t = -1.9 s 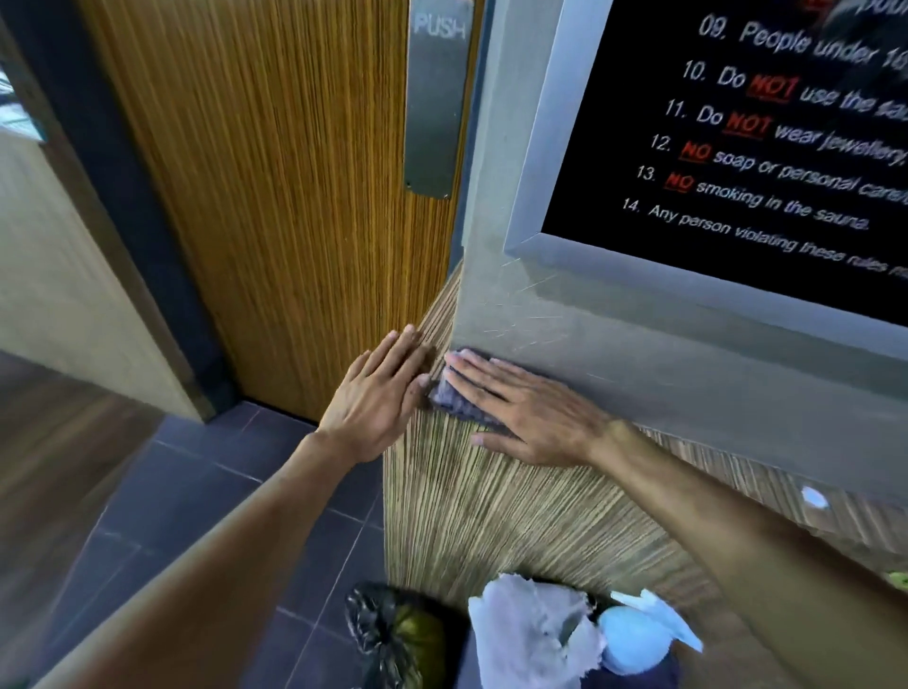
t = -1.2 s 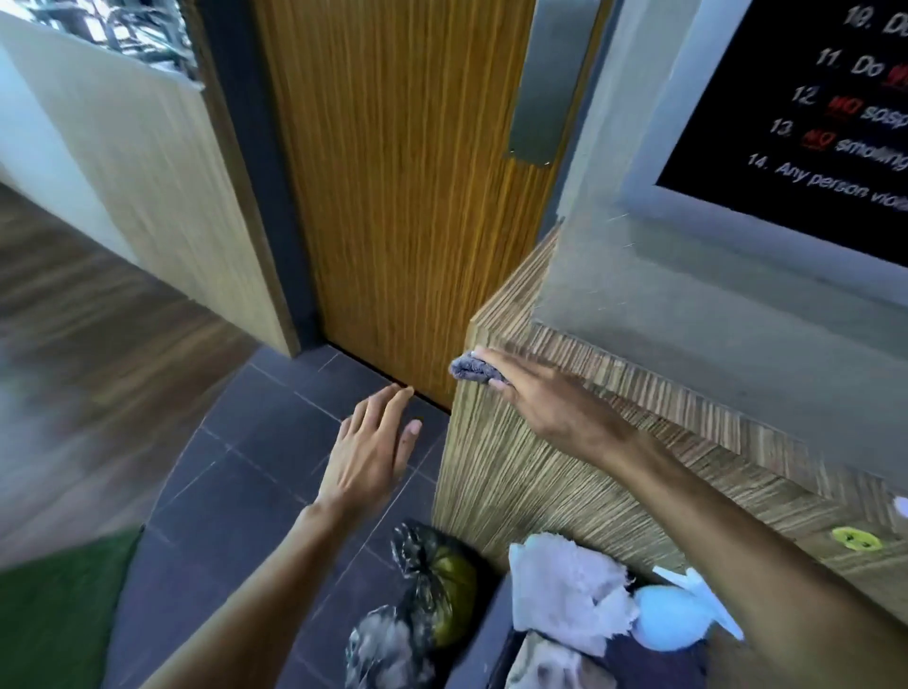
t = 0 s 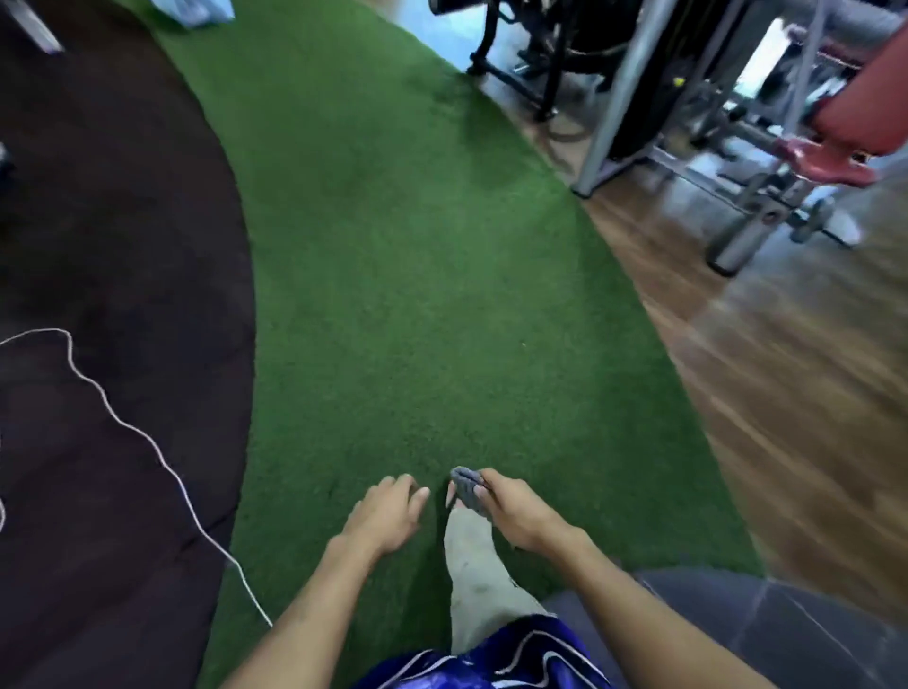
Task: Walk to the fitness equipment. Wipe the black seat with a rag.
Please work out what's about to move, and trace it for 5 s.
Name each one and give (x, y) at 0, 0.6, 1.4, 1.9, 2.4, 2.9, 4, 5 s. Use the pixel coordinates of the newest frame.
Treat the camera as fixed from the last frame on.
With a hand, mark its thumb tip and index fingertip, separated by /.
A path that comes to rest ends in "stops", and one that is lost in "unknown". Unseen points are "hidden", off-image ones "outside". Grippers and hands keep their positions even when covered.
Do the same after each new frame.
folded gray rag: (470, 489) (364, 269) (210, 79) (132, 22) outside outside outside outside
left hand: (418, 479)/(407, 486) (329, 275)/(328, 293) (193, 83)/(195, 102) (117, 23)/(122, 39) outside/(16, 0) outside outside outside
right hand: (472, 478)/(476, 489) (364, 260)/(372, 271) (208, 69)/(218, 81) (132, 15)/(141, 27) outside outside outside outside

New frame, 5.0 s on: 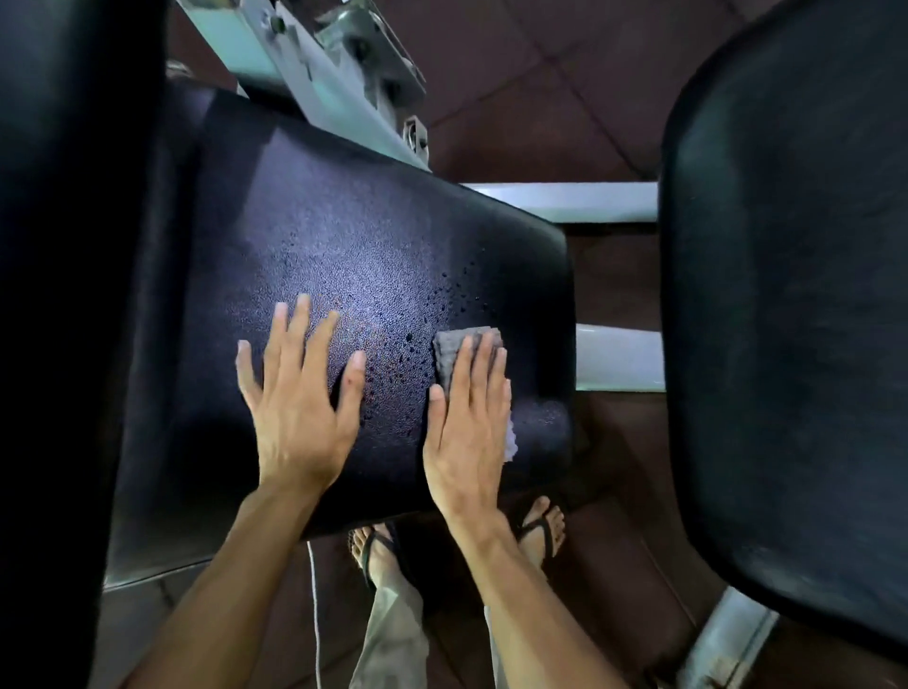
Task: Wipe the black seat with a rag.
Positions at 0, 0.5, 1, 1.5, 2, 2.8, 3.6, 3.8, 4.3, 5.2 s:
folded gray rag: (471, 386) (475, 285) (517, 261) (535, 284) (552, 324) (418, 354) (335, 423) (334, 271) (308, 321) (435, 259)
left hand: (359, 362)/(337, 321) (374, 366)/(347, 318) (365, 358)/(348, 315) (363, 357)/(349, 313) (362, 355)/(347, 312) (357, 356)/(347, 312) (365, 419)/(345, 360) (383, 263)/(351, 208) (351, 313)/(318, 255) (470, 287)/(459, 234)
right hand: (440, 393)/(473, 347) (455, 280)/(484, 244) (483, 256)/(514, 227) (513, 278)/(543, 252) (534, 303)/(562, 277) (398, 373)/(422, 325) (487, 375)/(505, 333) stops

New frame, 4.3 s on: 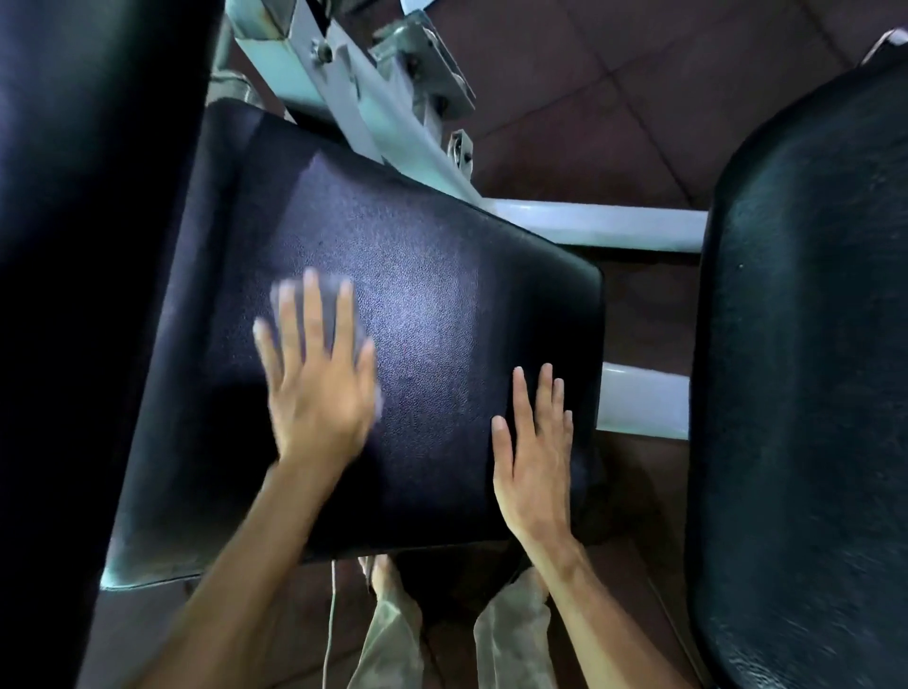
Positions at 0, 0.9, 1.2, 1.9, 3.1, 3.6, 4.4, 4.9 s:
folded gray rag: (324, 348) (459, 291) (423, 463) (503, 460) (494, 281) (546, 372) (461, 438) (531, 610)
left hand: (367, 343)/(340, 283) (492, 323)/(487, 267) (453, 483)/(457, 422) (376, 361)/(354, 310) (374, 358)/(354, 305) (374, 359)/(355, 306) (374, 361)/(356, 309) (456, 685)/(448, 586)
right hand: (501, 418)/(522, 371) (503, 420)/(523, 372) (512, 431)/(530, 383) (495, 448)/(552, 422) (467, 275)/(509, 237) (528, 357)/(575, 330) (444, 441)/(472, 394) (526, 650)/(543, 577)

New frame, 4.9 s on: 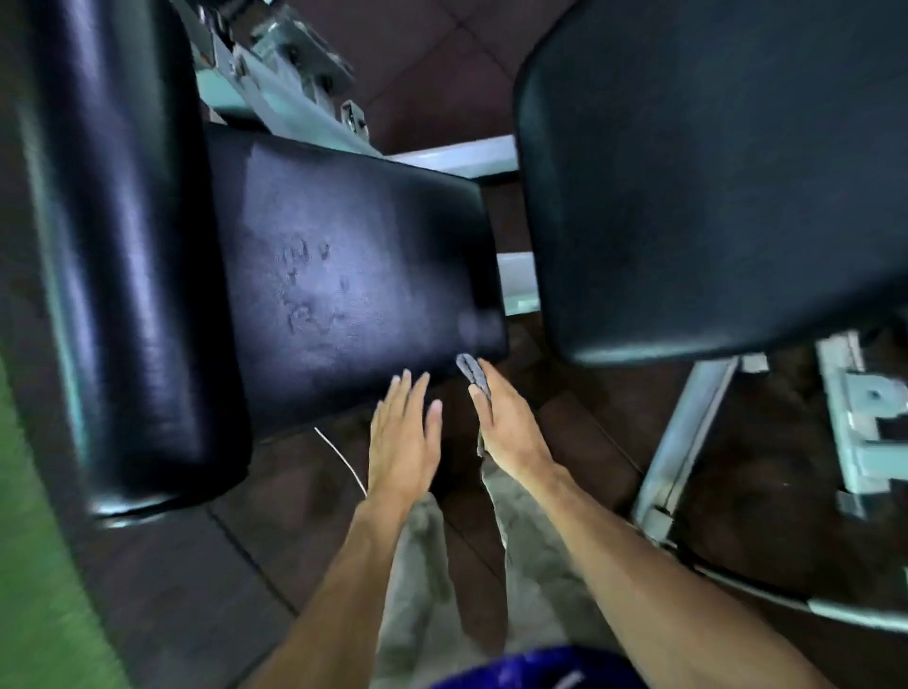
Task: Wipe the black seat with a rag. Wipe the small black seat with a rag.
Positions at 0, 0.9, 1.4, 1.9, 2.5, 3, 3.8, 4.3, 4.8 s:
folded gray rag: (474, 378) outside outside outside outside outside outside outside outside
left hand: (439, 409)/(425, 384) outside outside outside outside outside outside outside outside
right hand: (472, 389)/(479, 367) outside outside outside outside outside outside outside outside

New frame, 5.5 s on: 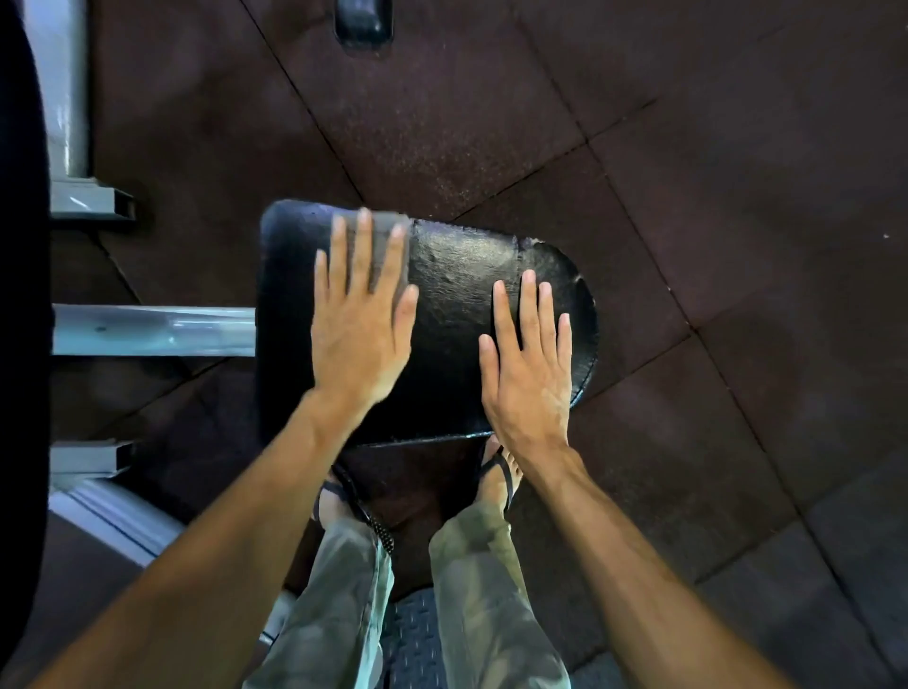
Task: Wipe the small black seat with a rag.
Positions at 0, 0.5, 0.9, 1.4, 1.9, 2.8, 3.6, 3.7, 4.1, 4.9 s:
folded gray rag: (366, 277) (363, 255) (294, 277) (451, 362) (515, 383) (512, 376) (514, 375) (550, 356) (460, 356) (449, 334)
left hand: (409, 290)/(390, 233) (396, 278)/(379, 221) (337, 273)/(310, 222) (416, 339)/(397, 283) (366, 330)/(339, 278) (366, 331)/(340, 276) (366, 330)/(339, 276) (367, 330)/(339, 277) (367, 330)/(340, 278) (370, 336)/(346, 286)
right hand: (494, 337)/(511, 289) (493, 336)/(508, 287) (493, 337)/(508, 288) (490, 349)/(507, 299) (485, 362)/(529, 314) (420, 391)/(477, 339) (486, 388)/(514, 336) (519, 345)/(557, 299) (433, 378)/(463, 319) (452, 355)/(462, 300)

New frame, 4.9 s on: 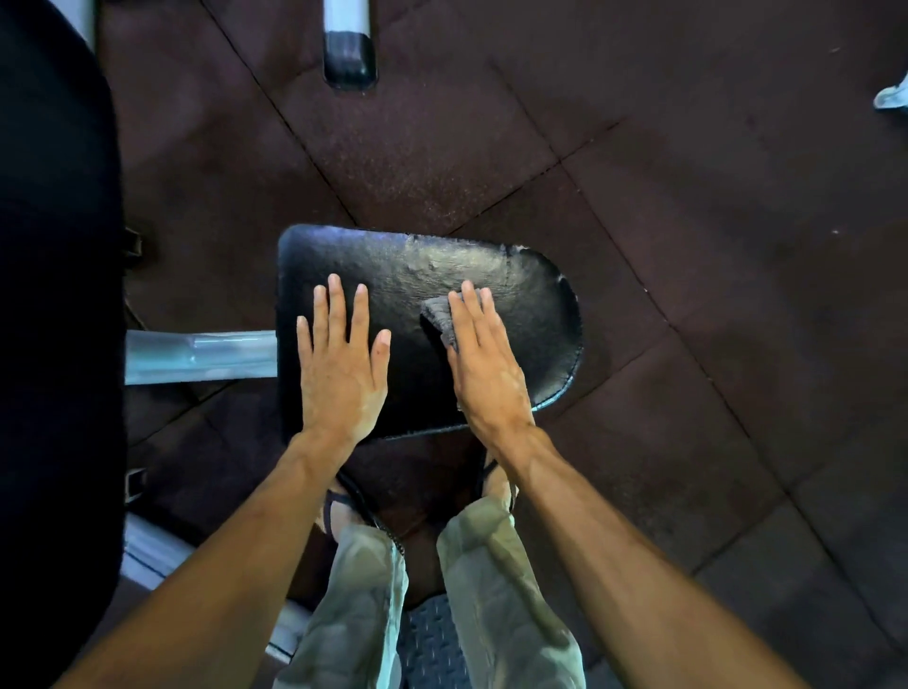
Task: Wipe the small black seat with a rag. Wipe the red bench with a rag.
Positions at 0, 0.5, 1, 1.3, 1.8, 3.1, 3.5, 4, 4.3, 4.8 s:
folded gray rag: (451, 332) (634, 671) outside outside outside outside outside outside outside outside
left hand: (382, 338)/(357, 295) (508, 668)/(488, 594) outside outside outside outside outside stops
right hand: (455, 351)/(460, 301) outside/(631, 623) outside outside outside outside outside outside outside outside

